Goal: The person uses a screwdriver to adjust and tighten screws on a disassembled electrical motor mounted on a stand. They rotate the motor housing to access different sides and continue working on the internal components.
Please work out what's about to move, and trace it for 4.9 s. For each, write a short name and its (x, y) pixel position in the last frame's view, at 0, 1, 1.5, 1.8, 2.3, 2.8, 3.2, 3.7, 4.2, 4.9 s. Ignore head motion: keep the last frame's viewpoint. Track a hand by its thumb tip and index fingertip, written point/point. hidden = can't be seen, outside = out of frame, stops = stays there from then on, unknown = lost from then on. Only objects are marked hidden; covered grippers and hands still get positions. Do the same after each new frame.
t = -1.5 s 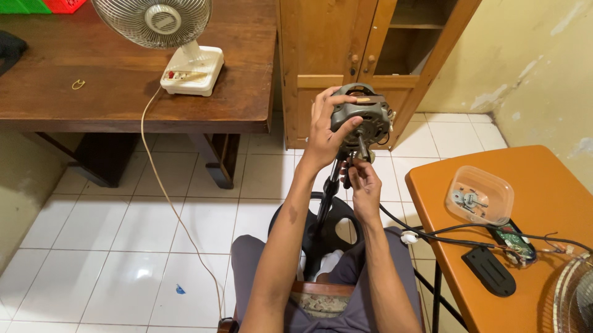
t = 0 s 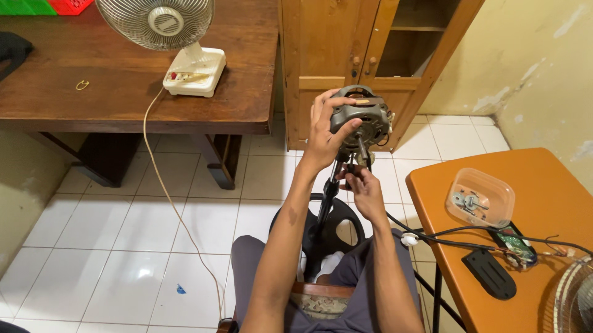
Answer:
left hand: (358, 122)/(351, 102) (361, 125)/(353, 104) (362, 127)/(353, 105) (363, 126)/(354, 105) (360, 128)/(353, 107) (360, 128)/(352, 107) (358, 129)/(351, 108) (358, 128)/(351, 108) (325, 137)/(305, 111) (348, 160)/(347, 154)
right hand: (348, 174)/(343, 168) (346, 172)/(342, 171) (345, 174)/(345, 175) (349, 175)/(344, 174) (350, 176)/(349, 184) (348, 174)/(340, 174) (345, 176)/(340, 174) (344, 177)/(346, 172) (344, 176)/(350, 174) (345, 178)/(348, 169)

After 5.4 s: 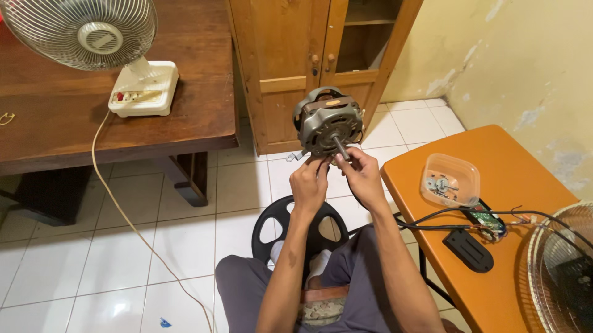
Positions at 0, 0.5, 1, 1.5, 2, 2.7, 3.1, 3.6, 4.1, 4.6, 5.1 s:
black-handled screwdriver: (328, 165) (324, 168) (315, 168) (310, 171) (313, 172) (317, 175) (319, 176) (313, 173) (314, 173) (318, 170) (321, 173)
left hand: (326, 161)/(328, 155) (322, 160)/(323, 151) (324, 159)/(325, 162) (323, 164)/(319, 161) (319, 163)/(320, 159) (325, 171)/(318, 163) (321, 174)/(319, 169) (325, 175)/(316, 168) (325, 176)/(319, 165) (322, 173)/(319, 163) (330, 175)/(319, 165)
right hand: (338, 158)/(335, 159) (326, 157)/(327, 155) (330, 155)/(327, 157) (329, 157)/(329, 156) (327, 156)/(327, 157) stops

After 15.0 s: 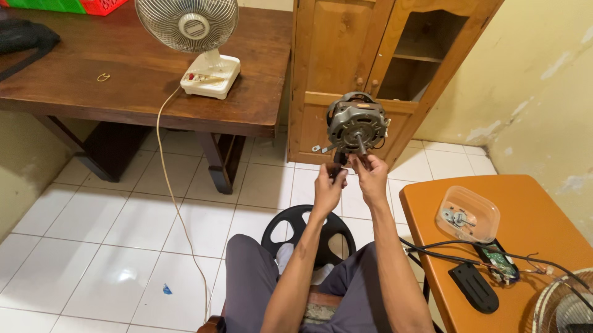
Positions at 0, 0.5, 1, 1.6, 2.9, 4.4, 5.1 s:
black-handled screwdriver: (335, 170) (338, 172) (339, 171) (340, 173) (342, 185) (352, 177) (350, 175)
left hand: (346, 169)/(340, 166) (349, 172)/(346, 169) (351, 172)/(347, 173) (349, 174)/(350, 167) (344, 154)/(345, 149) (345, 161)/(342, 156) (345, 157)/(345, 152)
right hand: (352, 155)/(350, 155) (354, 155)/(356, 157) (368, 166)/(369, 158) (386, 160)/(386, 153) (344, 182)/(346, 170) (341, 175)/(345, 167) (342, 177)/(343, 170)

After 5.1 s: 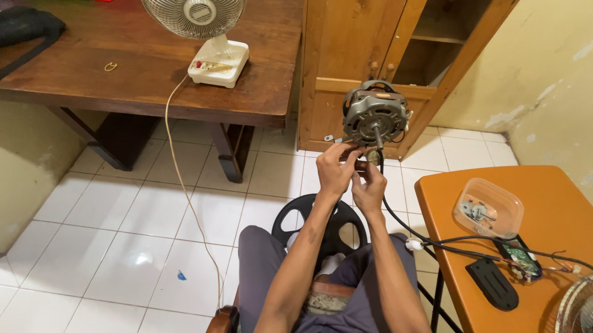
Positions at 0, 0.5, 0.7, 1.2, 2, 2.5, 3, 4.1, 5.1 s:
black-handled screwdriver: (362, 167) (369, 165) (362, 174) (348, 164) (350, 166) (345, 160) (340, 159) (342, 157) (361, 169)
left hand: (358, 150)/(358, 144) (356, 150)/(355, 146) (357, 148)/(355, 144) (360, 157)/(353, 150) (356, 156)/(353, 152) (358, 155)/(354, 152) (351, 150)/(350, 154) (352, 151)/(357, 151) (363, 148)/(358, 141)
right hand: (354, 170)/(356, 163) (362, 167)/(371, 161) (353, 180)/(358, 174) (352, 175)/(353, 170) (350, 173)/(349, 170) (384, 139)/(421, 117) (376, 131)/(401, 101) (379, 129)/(387, 104) (353, 170)/(355, 166)

